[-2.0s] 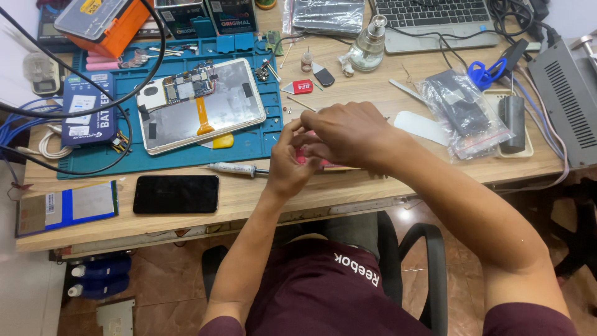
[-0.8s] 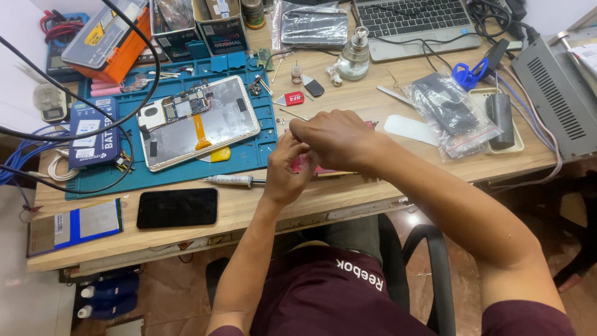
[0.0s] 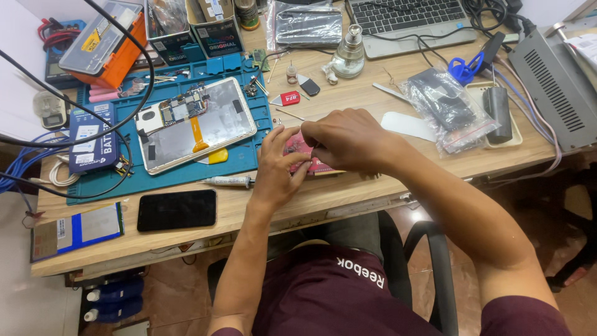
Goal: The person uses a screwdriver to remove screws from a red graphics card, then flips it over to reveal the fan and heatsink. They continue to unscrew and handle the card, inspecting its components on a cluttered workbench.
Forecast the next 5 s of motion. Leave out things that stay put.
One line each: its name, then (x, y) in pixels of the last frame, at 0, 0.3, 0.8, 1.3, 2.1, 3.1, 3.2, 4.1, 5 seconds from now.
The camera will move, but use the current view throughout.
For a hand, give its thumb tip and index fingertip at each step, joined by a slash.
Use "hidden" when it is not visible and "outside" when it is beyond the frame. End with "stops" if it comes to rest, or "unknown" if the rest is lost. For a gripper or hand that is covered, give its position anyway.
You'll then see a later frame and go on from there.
slim precision screwdriver: (312, 154) (367, 109) (391, 117) (382, 116) (385, 116) (387, 116) stops
left hand: (310, 169)/(310, 166) (312, 168)/(309, 168) (268, 120)/(268, 108) (271, 122)/(274, 111) (275, 123)/(275, 121) (276, 115)/(283, 111) (277, 117)/(284, 114) (273, 122)/(275, 120) (293, 159)/(283, 151)
right hand: (321, 155)/(317, 149) (365, 122)/(365, 110) (396, 128)/(398, 121) (388, 129)/(391, 122) (390, 127)/(393, 122) (390, 128)/(393, 122) (390, 129)/(394, 123) (390, 130)/(394, 124) (359, 153)/(371, 138)

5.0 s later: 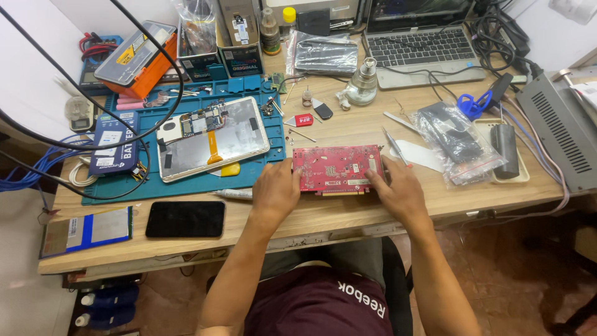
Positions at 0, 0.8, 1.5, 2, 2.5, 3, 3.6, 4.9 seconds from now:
red graphics card: (338, 170) (340, 171) (337, 173) (338, 173) (339, 174) (347, 176) (344, 185) (332, 190)
left hand: (302, 178)/(293, 170) (300, 180)/(293, 170) (322, 196)/(294, 175) (321, 197)/(294, 176) (313, 192)/(295, 175) (308, 189)/(301, 183) (314, 210)/(302, 201) (316, 226)/(302, 159)
right hand: (366, 177)/(378, 163) (366, 184)/(387, 161) (363, 184)/(382, 162) (364, 185)/(382, 163) (363, 185)/(384, 161) (371, 187)/(403, 166) (378, 198)/(384, 183) (344, 220)/(328, 167)

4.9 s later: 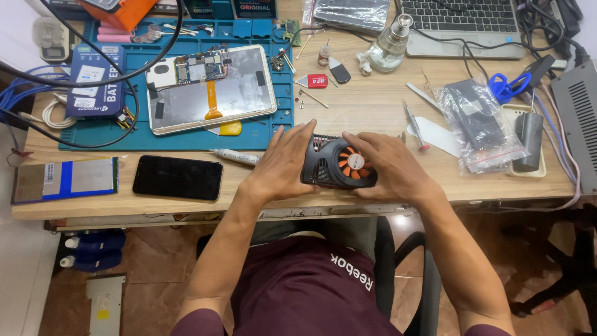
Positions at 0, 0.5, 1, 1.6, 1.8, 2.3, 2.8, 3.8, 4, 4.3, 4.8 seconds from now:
red graphics card: (343, 163) (347, 161) (364, 148) (376, 160) (358, 151) (359, 146) (356, 144) (361, 142) (361, 141) (358, 142) (349, 141)
slim precision screwdriver: (415, 127) (415, 127) (415, 127) (415, 127) (415, 127) (415, 127) (415, 127) (415, 127) (421, 122) (438, 97) (334, 156)
left hand: (321, 199)/(316, 125) (322, 194)/(314, 118) (350, 174)/(313, 107) (350, 160)/(333, 137) (335, 148)/(315, 138) (341, 141)/(309, 140) (340, 140)/(311, 140) (317, 124)/(312, 144) (317, 127)/(315, 134) (297, 136)/(302, 125) (301, 174)/(314, 145)
right hand: (353, 197)/(344, 138) (357, 192)/(345, 145) (378, 181)/(363, 125) (414, 123)/(363, 157) (443, 122)/(377, 137) (393, 141)/(406, 125) (390, 140)/(399, 139) (442, 140)/(447, 132) (417, 135)/(429, 126) (442, 122)/(442, 123) (338, 167)/(334, 156)

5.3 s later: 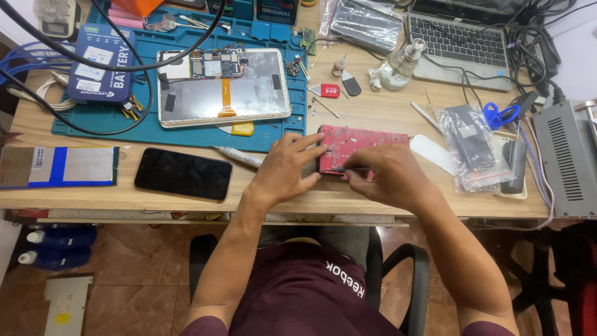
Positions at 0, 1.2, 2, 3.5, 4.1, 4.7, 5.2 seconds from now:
red graphics card: (361, 151) (370, 152) (372, 148) (370, 148) (372, 147) stops
left hand: (317, 182)/(328, 154) (324, 182)/(331, 158) (330, 174)/(332, 152) (326, 180)/(327, 166) (327, 177)/(332, 158) (330, 177)/(331, 159) (329, 178)/(328, 161)
right hand: (350, 177)/(349, 174) (333, 173)/(333, 163) (329, 170)/(328, 165) (337, 173)/(343, 168) (338, 172)/(344, 167) (337, 172)/(337, 161) (341, 171)/(337, 169)

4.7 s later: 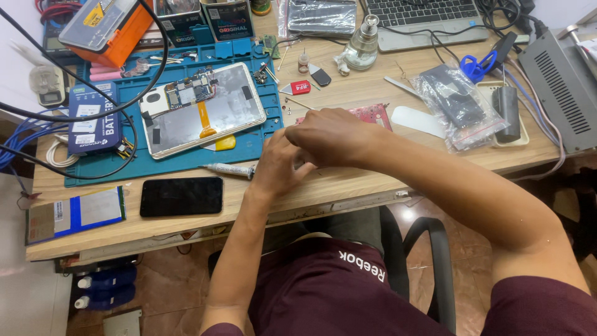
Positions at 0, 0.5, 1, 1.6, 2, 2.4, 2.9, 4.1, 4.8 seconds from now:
slim precision screwdriver: hidden hidden hidden hidden (355, 123) (387, 125) (391, 122) (306, 107) (305, 104)
left hand: (315, 168)/(310, 152) (314, 170)/(308, 154) (312, 170)/(312, 163) (315, 167)/(313, 163) (314, 165)/(310, 165) (289, 104)/(285, 107) (288, 108)/(289, 99) (311, 169)/(298, 120) (312, 168)/(299, 120)
right hand: (311, 161)/(309, 152) (316, 160)/(313, 160) (314, 160)/(304, 153) (316, 159)/(311, 144) (355, 134)/(358, 128) (384, 135)/(382, 129) (390, 133)/(389, 126) (312, 110)/(314, 110) (314, 106)/(311, 108)

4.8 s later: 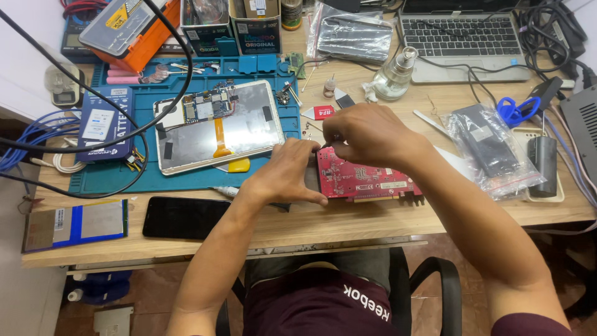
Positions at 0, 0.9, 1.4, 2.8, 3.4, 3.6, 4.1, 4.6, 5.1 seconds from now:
slim precision screwdriver: (329, 144) (323, 138) hidden hidden (340, 152) (341, 152) (470, 128) (441, 146) (454, 148)
left hand: (330, 211)/(320, 154) (332, 206)/(323, 159) (335, 162)/(321, 126) (333, 159)/(321, 111) (323, 165)/(327, 163) (322, 163)/(326, 161) (317, 146)/(314, 146) (307, 147)/(308, 128) (321, 151)/(316, 135)
right hand: (340, 147)/(336, 148) (326, 146)/(324, 146) (327, 146)/(321, 134) (333, 152)/(321, 142) (338, 157)/(328, 146) (342, 155)/(336, 145) (461, 134)/(468, 128) (444, 156)/(448, 153) (421, 181)/(434, 162)

